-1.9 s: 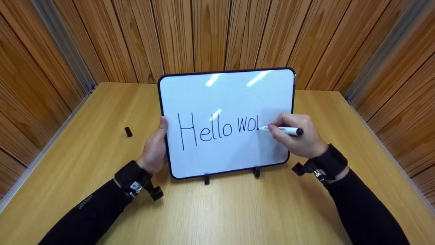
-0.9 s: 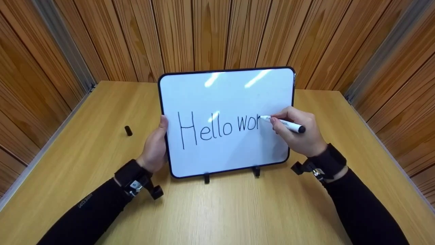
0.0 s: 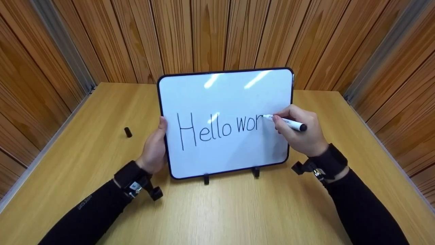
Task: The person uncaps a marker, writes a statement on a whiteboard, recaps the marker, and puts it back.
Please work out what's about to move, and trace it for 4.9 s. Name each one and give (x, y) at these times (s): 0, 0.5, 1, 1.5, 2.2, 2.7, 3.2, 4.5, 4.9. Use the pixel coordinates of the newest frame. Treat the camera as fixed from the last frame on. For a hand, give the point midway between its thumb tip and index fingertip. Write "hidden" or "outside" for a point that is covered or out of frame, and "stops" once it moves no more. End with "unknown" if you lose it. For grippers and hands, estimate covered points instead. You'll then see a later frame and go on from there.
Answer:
right hand: (278, 119) (283, 118) (284, 120) (283, 121) (282, 120) (282, 120) (282, 121) (281, 123) (280, 128)

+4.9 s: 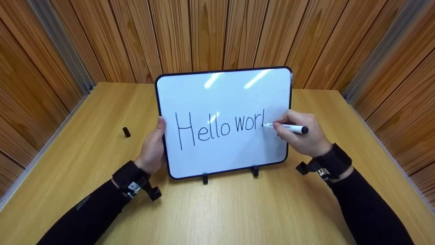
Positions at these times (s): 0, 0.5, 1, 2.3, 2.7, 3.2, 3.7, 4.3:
white marker with black end: (286, 127) (286, 128) (286, 128) (296, 120) stops
right hand: (279, 128) (280, 129) (280, 129) (290, 119) stops

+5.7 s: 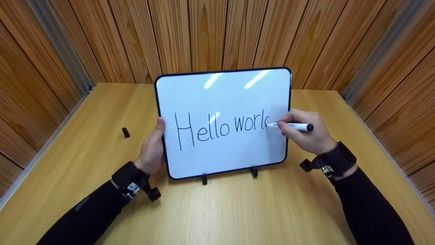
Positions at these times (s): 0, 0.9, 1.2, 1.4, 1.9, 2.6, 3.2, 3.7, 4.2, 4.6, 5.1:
white marker with black end: (291, 126) (296, 121) (296, 119) (296, 117) (294, 118) (294, 122) (293, 124) (293, 126) (296, 124) (304, 117) (303, 115)
right hand: (283, 127) (289, 120) (288, 117) (289, 116) (288, 116) (287, 119) (286, 123) (286, 127) (291, 124) (298, 116) (297, 113)

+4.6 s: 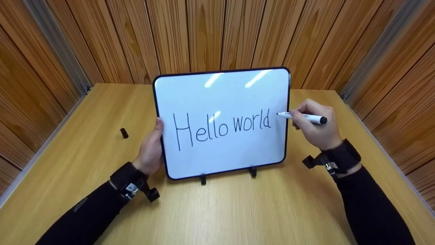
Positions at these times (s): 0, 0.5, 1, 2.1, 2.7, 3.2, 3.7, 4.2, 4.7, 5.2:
right hand: (296, 116) (296, 112) (294, 111) (294, 116) (292, 120) (295, 121) stops

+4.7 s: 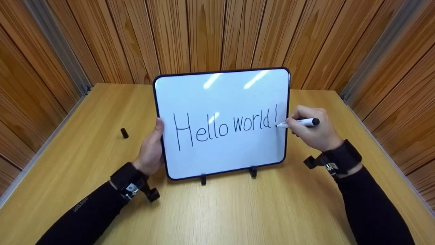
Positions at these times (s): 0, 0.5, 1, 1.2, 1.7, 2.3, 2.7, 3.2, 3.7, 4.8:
white marker with black end: (298, 123) (298, 123) (300, 121) (301, 120) (294, 121) (282, 126) (270, 130) (254, 134) (241, 137) (224, 151)
black marker cap: (124, 133) (124, 133) (124, 133) (124, 133) (124, 133) (124, 133) (124, 133) (124, 133) (125, 133) (152, 140)
left hand: (172, 118) (171, 117) (169, 116) (170, 116) (164, 122) (139, 110) (134, 113) (132, 125) (132, 132) (155, 137)
right hand: (294, 124) (293, 124) (294, 121) (294, 119) (288, 119) (276, 125) (263, 129) (247, 134) (235, 137) (217, 153)

